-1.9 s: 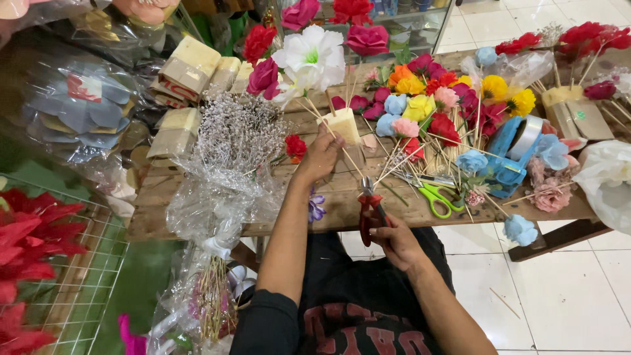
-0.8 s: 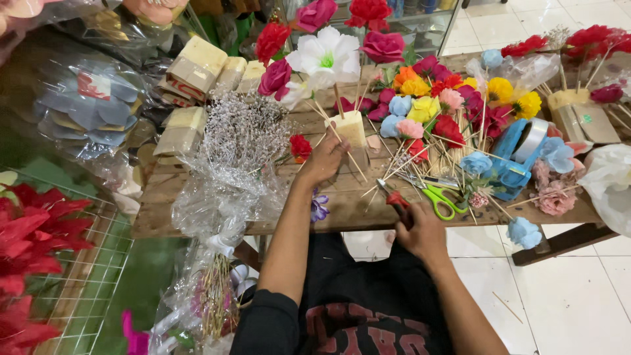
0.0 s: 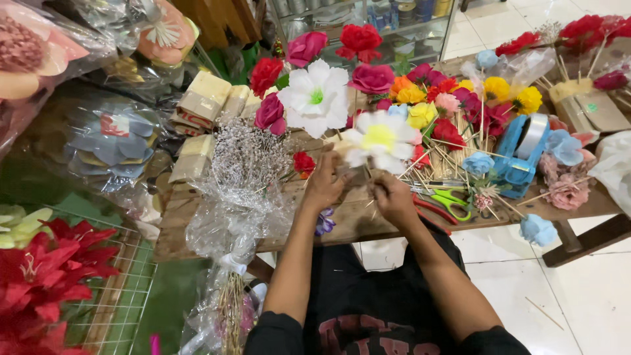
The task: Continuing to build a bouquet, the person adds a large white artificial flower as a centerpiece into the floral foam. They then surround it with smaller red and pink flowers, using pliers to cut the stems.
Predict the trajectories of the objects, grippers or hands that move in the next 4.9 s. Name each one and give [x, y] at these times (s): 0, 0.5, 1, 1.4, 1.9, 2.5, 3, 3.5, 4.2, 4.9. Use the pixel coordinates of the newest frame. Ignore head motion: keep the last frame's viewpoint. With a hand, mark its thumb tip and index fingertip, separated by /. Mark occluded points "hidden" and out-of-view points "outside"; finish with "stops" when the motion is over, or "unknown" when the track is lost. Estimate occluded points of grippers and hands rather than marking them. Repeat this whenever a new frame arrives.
white flower with yellow center on a stick: [380, 140] [464, 97] [437, 77] [433, 81] [428, 85] [425, 87] [424, 84] [434, 84] [432, 90] [427, 91]
left hand: [359, 178]/[340, 150] [365, 172]/[352, 153] [357, 162]/[352, 154] [355, 161]/[353, 153] [353, 161]/[352, 151] [353, 165]/[353, 155] [355, 175]/[320, 156] [358, 176]/[339, 162] stops
right hand: [373, 191]/[370, 189] [378, 139]/[378, 137] [378, 136]/[373, 128] [374, 137]/[369, 131] [365, 137]/[363, 135] [362, 140]/[361, 140] [363, 141]/[364, 138] [352, 173]/[352, 151] [366, 148]/[364, 143] [364, 148]/[361, 153]

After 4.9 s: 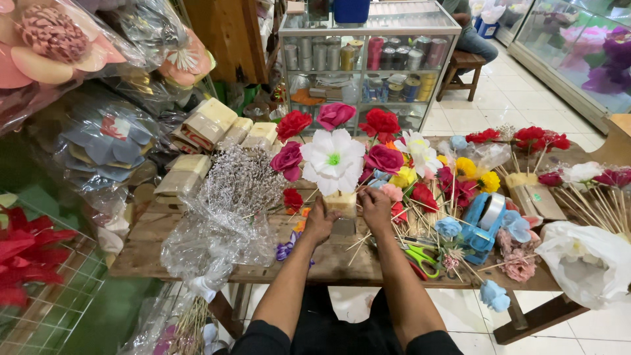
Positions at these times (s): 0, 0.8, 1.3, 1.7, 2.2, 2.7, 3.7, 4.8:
white plastic bag: [584, 262] [584, 262] [584, 262] [596, 238] [604, 242] [603, 247] [502, 182] [480, 190]
left hand: [344, 215]/[330, 199] [351, 217]/[333, 193] [334, 264]/[333, 268] [343, 293]/[344, 295] [346, 295]/[348, 297] [356, 299]/[357, 300] [377, 311]/[376, 310] [401, 258]/[392, 252]
right hand: [359, 190]/[355, 195] [405, 292]/[402, 287] [555, 303]/[560, 297] [579, 241]/[598, 250] [589, 235]/[618, 240] [565, 242]/[569, 238] [468, 196]/[473, 202] [417, 252]/[419, 250]

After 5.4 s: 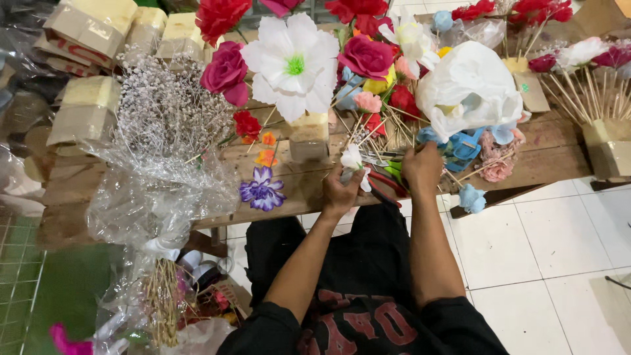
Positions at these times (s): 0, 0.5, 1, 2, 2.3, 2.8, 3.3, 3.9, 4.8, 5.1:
small white artificial flower: [354, 164] [354, 164] [355, 162] [357, 163] [358, 163] [358, 164] [360, 163] [361, 162] [369, 175] [375, 177]
left hand: [369, 175]/[361, 173] [365, 173]/[356, 175] [364, 172]/[357, 176] [366, 173]/[358, 173] [365, 174]/[358, 173] [364, 175]/[358, 171] [365, 175]/[359, 172] [368, 176]/[363, 176] [377, 196]/[372, 194] [379, 199]/[375, 195]
right hand: [411, 154]/[415, 156] [397, 152]/[399, 156] [397, 150]/[396, 154] [393, 159]/[394, 158] [407, 163]/[406, 160] [399, 157]/[400, 162] [404, 155]/[402, 163] [422, 180]/[426, 182] [381, 210]/[378, 198] [386, 212]/[380, 200]

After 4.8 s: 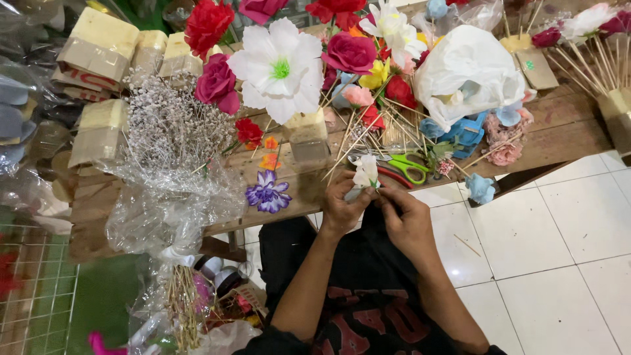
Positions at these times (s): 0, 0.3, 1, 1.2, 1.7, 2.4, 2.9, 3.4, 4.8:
red-handled cutting pliers: [391, 175] [391, 175] [391, 175] [391, 175] [391, 175] [368, 172] [365, 193] [342, 197] [330, 219]
small white artificial flower: [366, 173] [371, 174] [375, 184] [366, 188] [318, 175] [235, 159] [183, 154] [180, 152] [207, 131]
thin wooden skewer: [383, 198] [384, 198] [363, 202] [358, 203] [344, 206] [295, 195] [261, 175] [259, 170] [275, 165]
left hand: [375, 193]/[371, 191] [377, 195]/[373, 192] [370, 205]/[373, 198] [356, 210]/[363, 201] [316, 199]/[319, 191] [320, 211]/[323, 213] [289, 187]/[293, 190] [284, 184]/[288, 184] [294, 182]/[299, 182]
right hand: [380, 206]/[376, 195] [386, 208]/[379, 197] [391, 207]/[390, 211] [382, 210]/[377, 215] [356, 225]/[353, 231] [364, 211]/[370, 185] [372, 220]/[374, 213] [355, 213]/[355, 212] [350, 233]/[355, 235]

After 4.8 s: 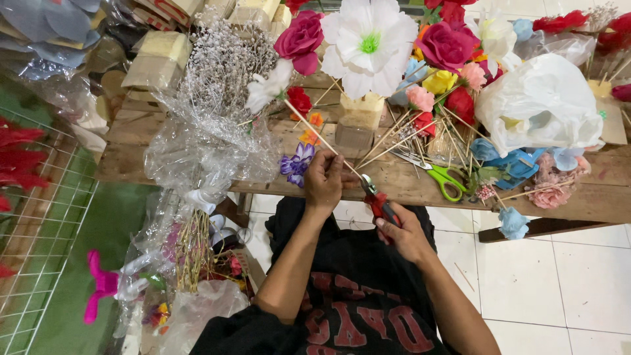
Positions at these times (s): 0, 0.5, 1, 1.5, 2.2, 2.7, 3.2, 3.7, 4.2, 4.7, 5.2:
red-handled cutting pliers: [380, 205] [414, 179] [421, 186] [429, 194] stops
white flower with yellow center on a stick: [498, 41] [498, 41] [498, 41] outside outside [491, 19] [485, 15] [496, 29] [499, 40] stops
small white artificial flower: [269, 87] [189, 85] [207, 12] [264, 17] [291, 46] [266, 66] [269, 57] [267, 45] [270, 43] [266, 46] [265, 44]
thin wooden skewer: [323, 140] [267, 124] [280, 63] [320, 72] [334, 87] [314, 95] [317, 93] [316, 85] hidden hidden hidden
left hand: [338, 162]/[341, 164] [299, 143]/[301, 144] [300, 77]/[302, 73] [336, 87]/[340, 85] [344, 97]/[354, 98] [335, 108]/[337, 104] [337, 107]/[339, 105] [337, 103]/[339, 100] [336, 102]/[339, 103] [334, 101]/[343, 101] [338, 119]/[330, 116]
right hand: [377, 228]/[380, 231] [403, 194]/[426, 186] [371, 126]/[371, 100] [381, 118]/[383, 94] [383, 118]/[384, 94] [372, 124]/[374, 103] stops

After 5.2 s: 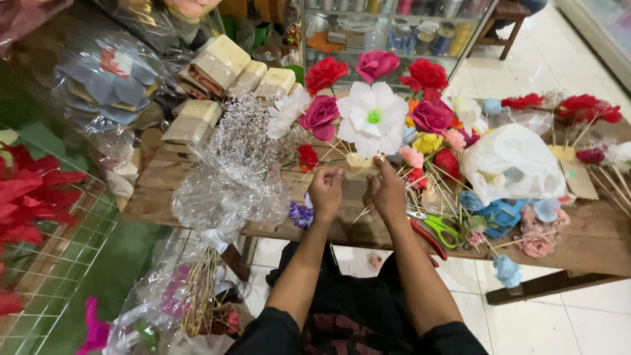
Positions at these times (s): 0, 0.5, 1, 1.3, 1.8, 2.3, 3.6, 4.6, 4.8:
floral foam block holding a bouquet: [360, 172] [367, 173] [373, 170] [371, 164] [359, 167] stops
white flower with yellow center on a stick: [467, 112] [454, 82] [452, 83] [467, 87] [459, 106] stops
small white artificial flower: [287, 111] [301, 110] [326, 90] [316, 87] [283, 103] stops
thin wooden skewer: hidden [334, 137] [352, 128] [348, 127] hidden hidden hidden hidden hidden
small red artificial flower: [446, 163] [446, 163] [446, 163] [446, 163] [446, 163] [446, 163] [446, 163] [474, 142] [487, 139]
left hand: [344, 171]/[336, 168] [356, 160]/[354, 150] [370, 145]/[370, 142] [379, 174]/[366, 154] [356, 170]/[350, 150] [363, 174]/[344, 150] [327, 261]/[324, 268] [320, 297]/[291, 282] [347, 313]/[320, 291]
right hand: [369, 178]/[374, 159] [377, 171]/[375, 151] [382, 162]/[383, 142] [384, 168]/[387, 145] [376, 231]/[375, 223] [378, 236]/[377, 231] [368, 268]/[368, 268] [487, 149]/[486, 152] [509, 152]/[501, 152]

